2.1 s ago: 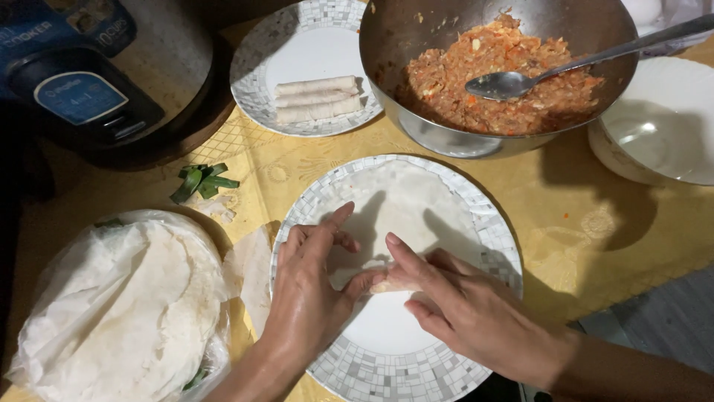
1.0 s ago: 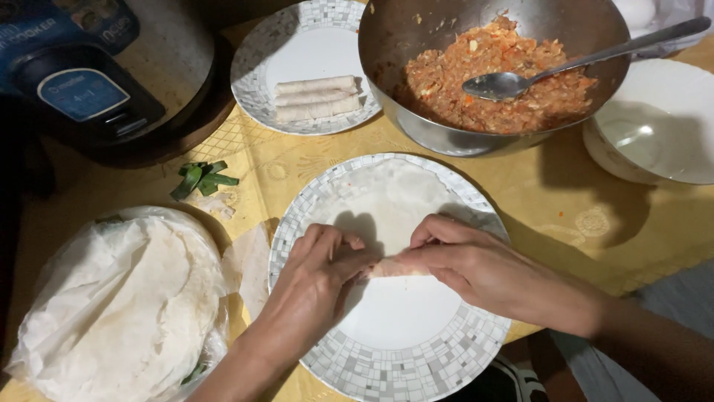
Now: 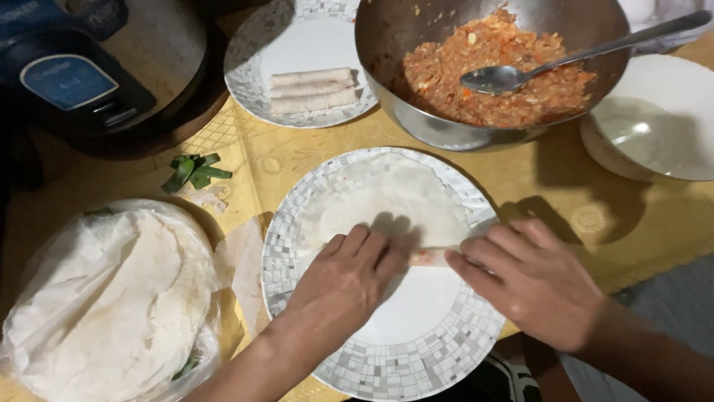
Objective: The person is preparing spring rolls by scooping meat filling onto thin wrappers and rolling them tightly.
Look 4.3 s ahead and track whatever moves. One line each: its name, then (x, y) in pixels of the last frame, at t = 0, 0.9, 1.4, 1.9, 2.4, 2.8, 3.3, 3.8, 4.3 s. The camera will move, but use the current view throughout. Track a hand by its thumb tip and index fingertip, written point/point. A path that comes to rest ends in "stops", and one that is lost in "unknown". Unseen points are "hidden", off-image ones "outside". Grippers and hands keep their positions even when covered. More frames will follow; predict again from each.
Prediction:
spring roll: (396, 232) (385, 221) (373, 230) (367, 228) (384, 220) (392, 223) (388, 234) (385, 231) (391, 231)
left hand: (368, 269)/(418, 235) (415, 259)/(414, 241) (294, 295)/(350, 253) (296, 284)/(324, 256) (353, 276)/(366, 257) (372, 271)/(374, 242) (366, 295)/(386, 269) (429, 310)/(415, 258) (414, 285)/(421, 258)
right hand: (473, 270)/(453, 252) (450, 276)/(422, 264) (438, 272)/(394, 251) (416, 269)/(350, 242) (423, 272)/(379, 244) (425, 272)/(412, 249) (449, 272)/(424, 259) (438, 284)/(420, 267) (692, 158)/(654, 136)

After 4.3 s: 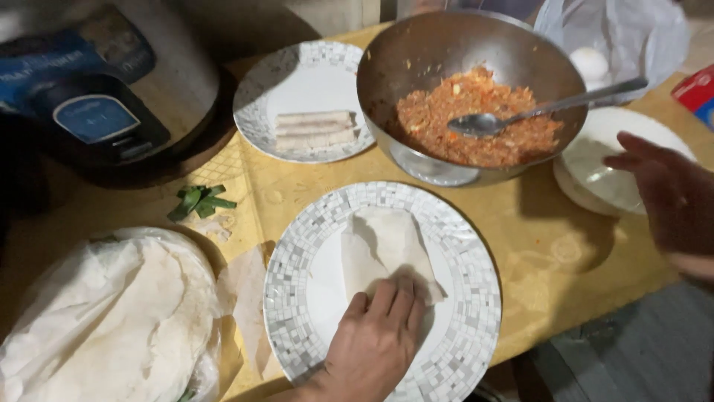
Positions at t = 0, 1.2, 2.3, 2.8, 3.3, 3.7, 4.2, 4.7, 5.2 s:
spring roll: (388, 257) (383, 276) (381, 277) (388, 280) (389, 282) (389, 280) (390, 276) (390, 270) (391, 269)
left hand: (410, 308)/(417, 282) (439, 363)/(414, 306) (418, 345)/(412, 307) (374, 332)/(369, 321) (386, 343)/(376, 319) (367, 326)/(380, 311) (375, 296)/(374, 251) (366, 314)/(371, 287) (356, 303)/(376, 279)
right hand: (649, 193)/(616, 174) (421, 277)/(394, 235) (415, 342)/(410, 315) (444, 347)/(412, 322) (440, 355)/(410, 324) (432, 320)/(410, 308) (422, 295)/(412, 277) (417, 317)/(409, 289) (429, 302)/(404, 278)

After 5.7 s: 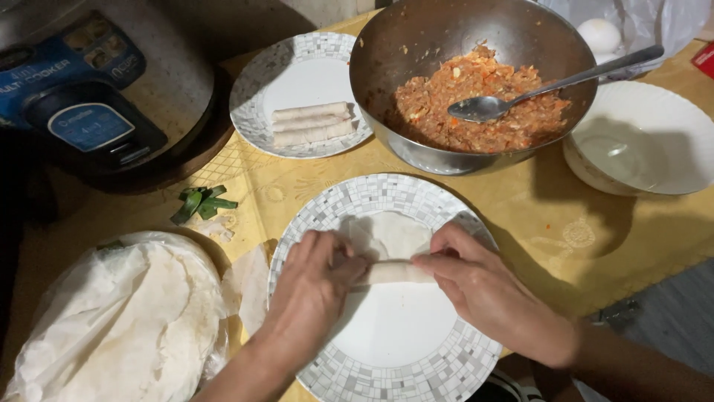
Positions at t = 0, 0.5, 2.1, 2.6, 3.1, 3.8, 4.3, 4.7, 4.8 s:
spring roll: (393, 257) (391, 253) (395, 238) (399, 241) (391, 243) (371, 230) (395, 242) (391, 234) (391, 234)
left hand: (370, 282)/(376, 261) (367, 284)/(379, 258) (371, 257)/(387, 231) (375, 261)/(387, 230) (381, 268)/(377, 245) (370, 277)/(376, 243) (372, 267)/(383, 242) (358, 247)/(372, 236) (352, 241)/(369, 233)
right hand: (434, 272)/(410, 259) (424, 283)/(403, 254) (413, 258)/(401, 231) (625, 148)/(621, 138) (492, 297)/(444, 216) (378, 249)/(355, 198) (422, 252)/(415, 241) (431, 232)/(416, 232) (434, 228)/(420, 234)

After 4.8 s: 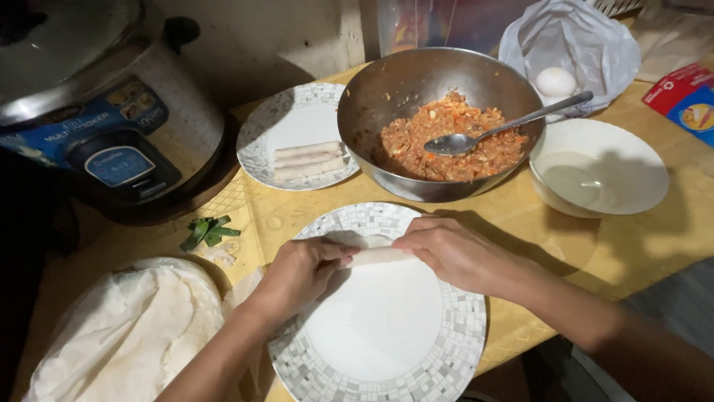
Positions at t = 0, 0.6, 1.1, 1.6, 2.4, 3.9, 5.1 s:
spring roll: (377, 255) (373, 246) (363, 239) (350, 268) (270, 129) (315, 140) (294, 149)
round white wrapper: (132, 337) (132, 337) (132, 337) (132, 337) (132, 337) (132, 337) (241, 278)
left hand: (342, 262)/(358, 254) (357, 267)/(367, 254) (359, 250)/(365, 227) (347, 273)/(358, 259) (255, 126)/(250, 117) (327, 140)/(326, 125) (150, 255)/(171, 244)
right hand: (415, 249)/(404, 255) (391, 259)/(385, 254) (377, 245)/(374, 230) (367, 278)/(352, 261) (345, 237)/(339, 183) (348, 255)/(324, 221) (344, 214)/(286, 211)

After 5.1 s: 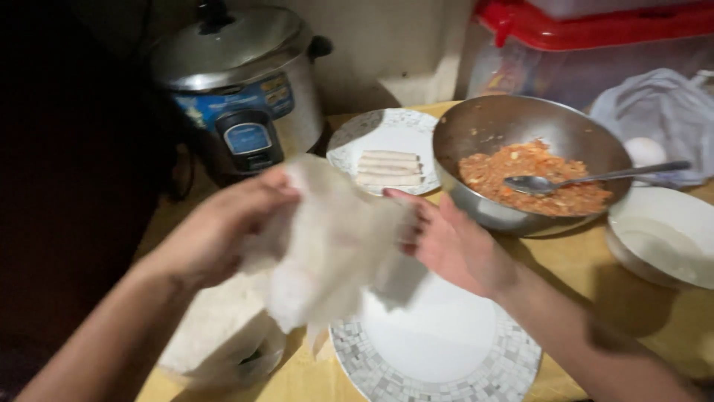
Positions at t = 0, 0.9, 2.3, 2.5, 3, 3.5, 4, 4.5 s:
round white wrapper: (332, 243) (427, 310) (444, 295) (443, 294) (434, 299) (433, 287) stops
torn wrapper piece: (317, 338) (317, 338) (317, 338) (317, 338) (317, 338) (317, 338) (320, 297) (349, 257)
left hand: (293, 198)/(305, 196) (378, 291)/(392, 261) (395, 280)/(394, 264) (393, 282)/(386, 271) (362, 306)/(372, 300) (295, 315)/(295, 293) (316, 282)/(309, 277) (325, 249)/(332, 258)
right hand: (445, 204)/(388, 195) (466, 279)/(454, 256) (478, 257)/(467, 245) (483, 256)/(470, 244) (457, 250)/(441, 231) (499, 256)/(478, 247) (497, 263)/(482, 258) (452, 275)/(435, 246)

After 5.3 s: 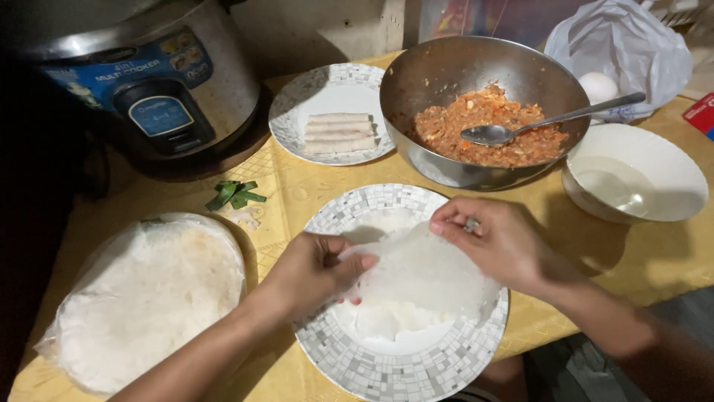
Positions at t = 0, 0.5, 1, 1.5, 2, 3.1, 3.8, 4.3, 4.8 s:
torn wrapper piece: (422, 277) (401, 288) (401, 292) (400, 310) (407, 305) stops
steel bowl of meat filling: (484, 113) (484, 113) (484, 113) (484, 113) (484, 113) (479, 110) (495, 120) (500, 119) (489, 114)
long metal spoon: (543, 123) (543, 123) (543, 123) (543, 123) (543, 123) (534, 130) (497, 111) (467, 155) (537, 164)
left hand: (370, 262)/(365, 275) (353, 291)/(339, 296) (356, 303)/(337, 312) (353, 326)/(325, 335) (385, 285)/(385, 284) (403, 117)/(378, 132) (427, 178)/(392, 150) (425, 156)/(391, 147) (418, 131)/(416, 143)
right hand: (435, 230)/(432, 224) (406, 252)/(412, 240) (413, 257)/(417, 241) (409, 277)/(414, 263) (428, 299)/(422, 291) (552, 121)/(562, 117) (527, 122)/(519, 122) (504, 154)/(502, 168) (570, 173)/(559, 176)

